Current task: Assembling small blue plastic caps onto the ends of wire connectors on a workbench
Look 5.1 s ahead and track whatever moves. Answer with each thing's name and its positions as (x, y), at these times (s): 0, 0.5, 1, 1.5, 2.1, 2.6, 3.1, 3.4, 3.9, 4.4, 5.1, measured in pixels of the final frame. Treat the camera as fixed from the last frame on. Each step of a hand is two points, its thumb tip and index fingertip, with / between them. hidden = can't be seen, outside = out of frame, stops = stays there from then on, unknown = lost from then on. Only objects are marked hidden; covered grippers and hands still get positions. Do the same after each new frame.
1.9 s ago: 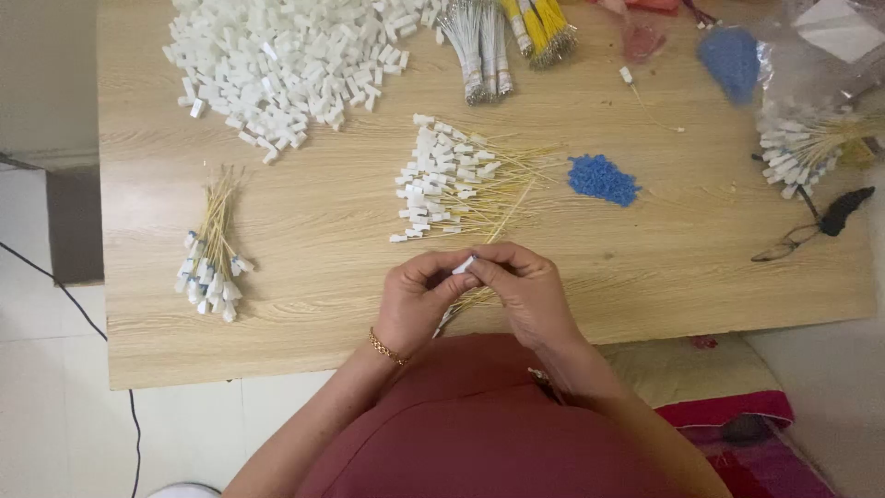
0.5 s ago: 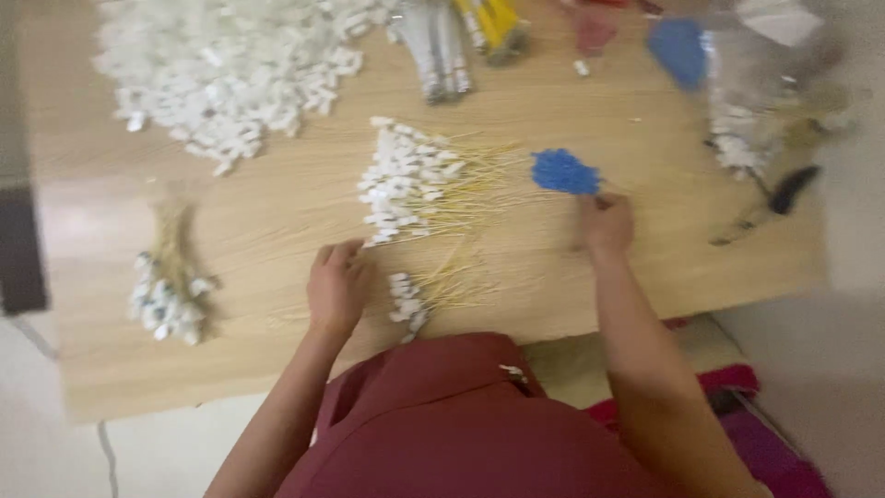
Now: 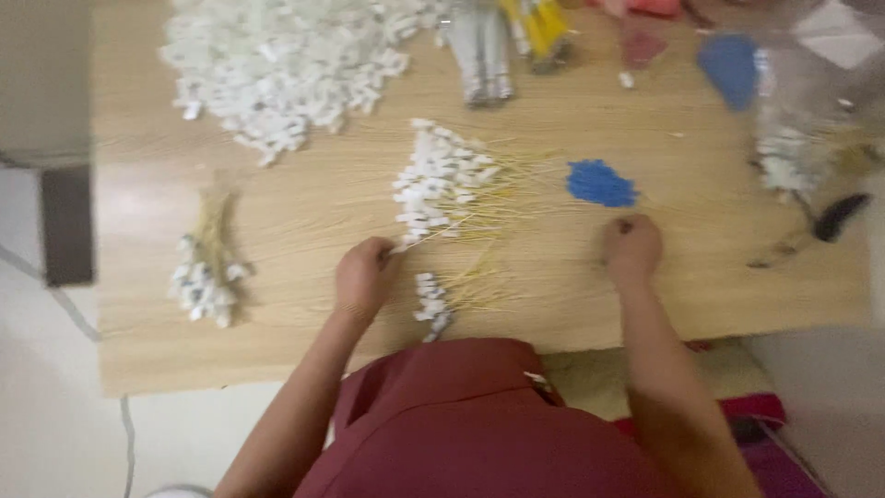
yellow wire with white connector: (401, 248) (431, 250) (444, 253) (463, 253) (468, 255) (468, 255) (467, 254) (455, 265) hidden hidden hidden
yellow wire with white connector: hidden hidden hidden hidden hidden hidden hidden hidden (410, 238) (420, 251) (422, 261)
small blue plastic cap: hidden (613, 228) (615, 223) (470, 254) (474, 252) (472, 252) (470, 253) (458, 264) hidden hidden hidden
small blue plastic cap: hidden hidden hidden (615, 224) (615, 224) (615, 224) (615, 224) (615, 224) (567, 233) (515, 242) (483, 264)
left hand: (399, 259)/(392, 249) (435, 261)/(427, 240) (448, 261)/(448, 248) (458, 258)/(462, 247) (461, 263)/(465, 243) (467, 263)/(467, 245) (462, 259)/(460, 248) (450, 269)/(449, 259) (406, 255)/(404, 243) (416, 261)/(419, 242) (425, 268)/(431, 252)
right hand: (620, 223)/(625, 223) (618, 240)/(626, 233) (610, 236)/(609, 235) (471, 255)/(470, 247) (482, 254)/(479, 247) (480, 253)/(476, 246) (479, 270)/(472, 246) (508, 254)/(508, 244) (605, 221)/(609, 224) (519, 243)/(511, 237) (494, 261)/(485, 257)

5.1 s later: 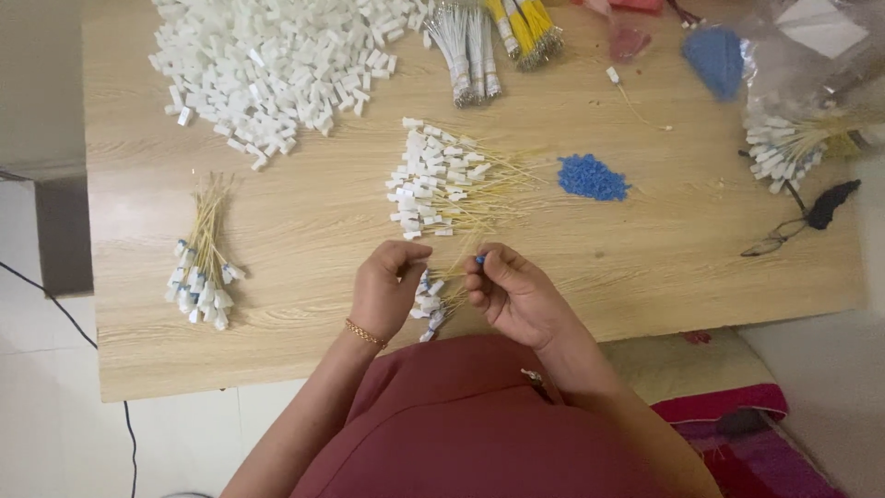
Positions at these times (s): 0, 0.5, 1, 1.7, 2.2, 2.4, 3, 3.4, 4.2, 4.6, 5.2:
yellow wire with white connector: (419, 259) (443, 252) (459, 258) (438, 273) hidden hidden hidden hidden hidden hidden hidden
yellow wire with white connector: hidden hidden hidden hidden hidden hidden (416, 230) (414, 229) (446, 262) (454, 264) (460, 265)
small blue plastic cap: (478, 259) (462, 252) (465, 254) hidden hidden hidden hidden hidden hidden hidden hidden
left hand: (422, 265)/(427, 250) (437, 259)/(436, 244) (454, 267)/(451, 259) (440, 274)/(440, 264) (422, 242)/(424, 229) (423, 243)/(426, 228) (419, 249)/(422, 240) (419, 245)/(420, 234) (449, 272)/(448, 257) (451, 269)/(454, 257) (464, 271)/(464, 255)
right hand: (490, 256)/(481, 252) (466, 259)/(467, 250) (467, 263)/(464, 247) (542, 232)/(543, 226) (593, 214)/(589, 207) (593, 214)/(592, 202) (577, 208)/(582, 206) (563, 229)/(563, 226) (459, 259)/(454, 251) (468, 276)/(458, 255) (468, 261)/(463, 251)

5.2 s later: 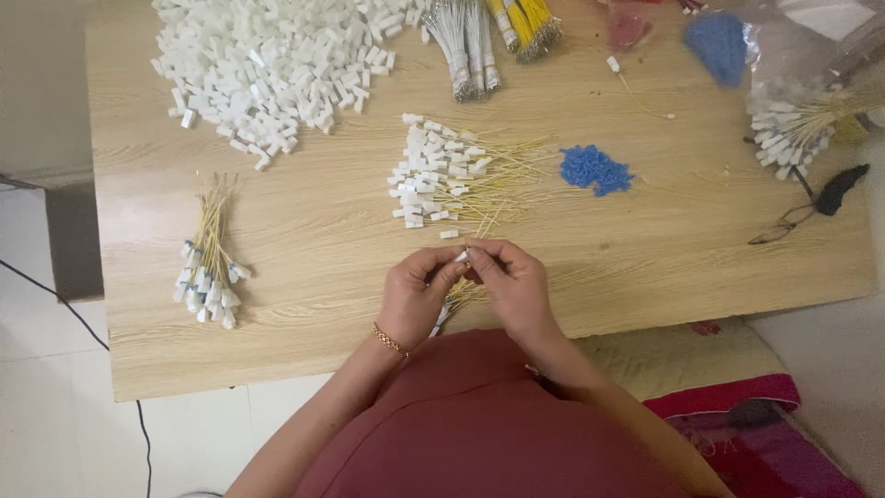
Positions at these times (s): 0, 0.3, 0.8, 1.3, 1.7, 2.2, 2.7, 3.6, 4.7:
yellow wire with white connector: (449, 234) (449, 234) (449, 234) (449, 234) (449, 242) (431, 240) (461, 239) stops
small blue plastic cap: hidden hidden hidden hidden (592, 203) (543, 216) (469, 236) stops
left hand: (466, 262)/(466, 246) (460, 262)/(461, 250) (449, 269)/(448, 260) (445, 245)/(447, 231) (445, 245)/(448, 239) (423, 234)/(438, 231) (453, 242)/(462, 233) stops
right hand: (470, 252)/(465, 242) (471, 263)/(460, 241) (495, 265)/(489, 255) (603, 201)/(605, 199) (598, 209)/(599, 205) (589, 205)/(588, 206) (469, 243)/(471, 233) (471, 258)/(462, 229) (473, 248)/(466, 226)

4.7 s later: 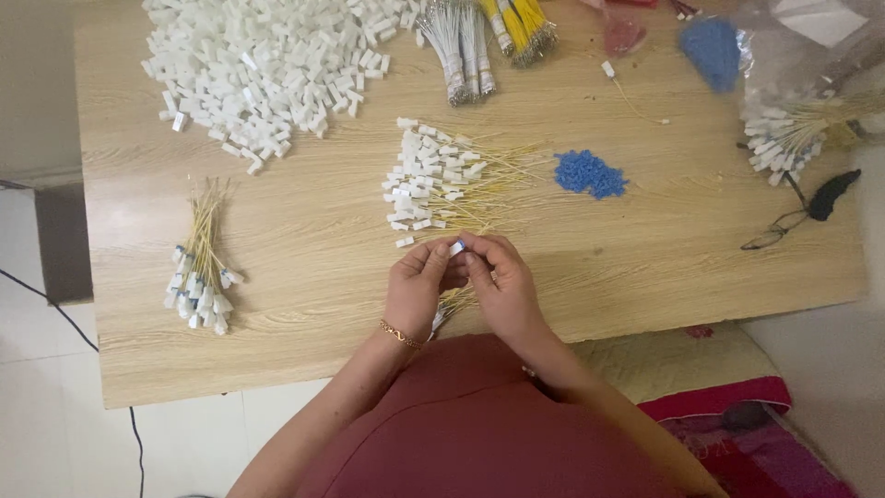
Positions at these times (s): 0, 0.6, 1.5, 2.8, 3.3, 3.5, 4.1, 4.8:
yellow wire with white connector: (405, 242) (405, 242) (405, 242) (406, 244) (409, 244) (409, 232) (444, 251) (446, 250)
small blue plastic cap: hidden hidden hidden (563, 210) (534, 220) (518, 226) (466, 244) (470, 249)
left hand: (443, 247)/(457, 242) (454, 242)/(464, 238) (453, 245)/(464, 240) (406, 251)/(407, 240) (406, 249)/(406, 238) (412, 240)/(409, 225) (447, 256)/(444, 245) (445, 255)/(444, 241)
right hand: (469, 256)/(461, 234) (469, 265)/(462, 241) (466, 266)/(463, 237) (565, 215)/(572, 209) (571, 213)/(573, 215) (571, 216)/(569, 217) (473, 249)/(466, 236) (477, 251)/(469, 239)

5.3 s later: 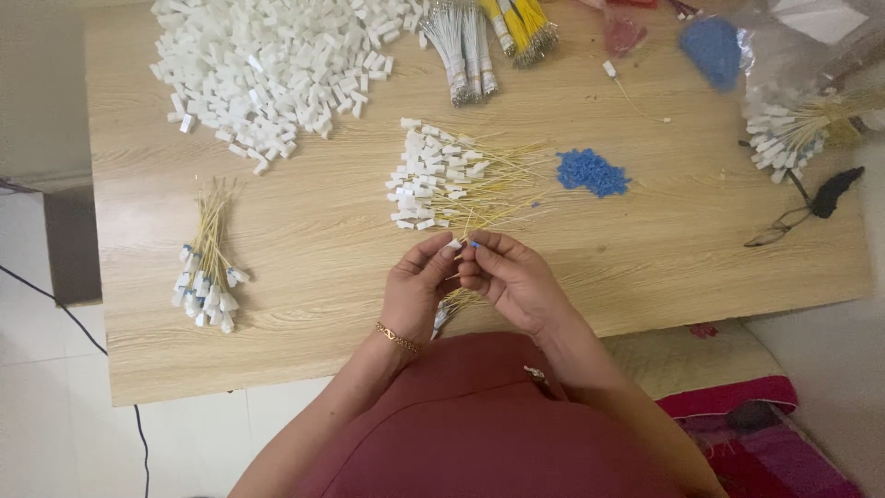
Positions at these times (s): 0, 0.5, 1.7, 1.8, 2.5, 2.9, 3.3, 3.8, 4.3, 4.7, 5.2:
yellow wire with white connector: hidden hidden hidden hidden hidden hidden (424, 226) (443, 227) (453, 234) (467, 244) (470, 239)
small blue plastic cap: (534, 205) (534, 205) (534, 205) (534, 205) (535, 203) (518, 216) (497, 233) (486, 233) (482, 234) (474, 235) (474, 235)
left hand: (451, 250)/(450, 238) (452, 252)/(450, 239) (455, 256)/(454, 247) (455, 255)/(453, 244) (421, 265)/(423, 257) (425, 230)/(426, 219) (433, 233)/(427, 222) (433, 227)/(436, 222) (451, 242)/(446, 224) (471, 255)/(463, 240) (468, 250)/(462, 242)
right hand: (480, 249)/(473, 237) (479, 246)/(476, 241) (475, 260)/(467, 246) (470, 264)/(462, 244) (535, 206)/(537, 199) (536, 210)/(539, 210) (501, 243)/(497, 226) (490, 238)/(484, 229) (487, 238)/(484, 229) (481, 237)/(479, 228) (481, 247)/(474, 226)

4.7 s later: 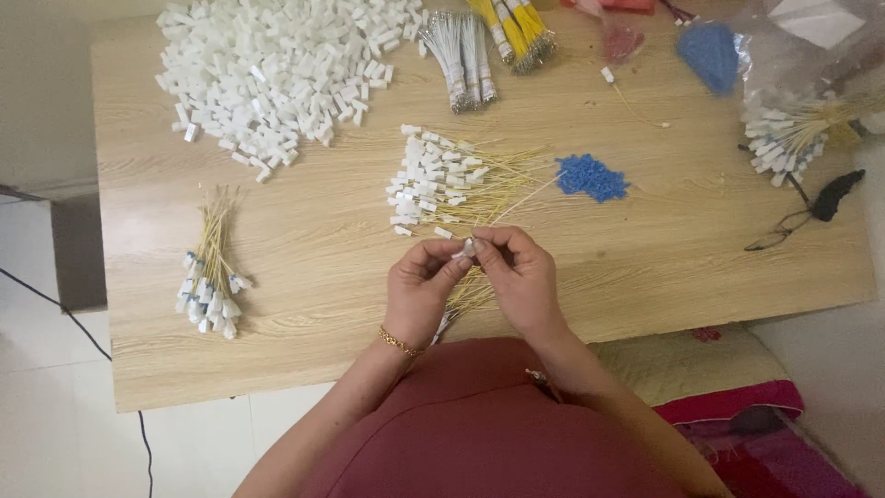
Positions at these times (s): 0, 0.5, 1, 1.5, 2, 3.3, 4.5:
yellow wire with white connector: (466, 249) (468, 244) (448, 256) hidden hidden hidden hidden
yellow wire with white connector: (442, 232) (442, 232) (442, 232) (442, 232) (442, 232) (442, 239) (466, 243)
left hand: (470, 260)/(462, 245) (467, 256)/(461, 248) (458, 265)/(454, 245) (423, 262)/(426, 252) (435, 240)/(439, 231) (436, 239)/(444, 234) (458, 247)/(462, 233)
right hand: (479, 242)/(477, 234) (480, 252)/(472, 231) (514, 237)/(510, 226) (573, 207)/(572, 199) (553, 222)/(564, 223) (494, 247)/(487, 235) (496, 247)/(486, 242)

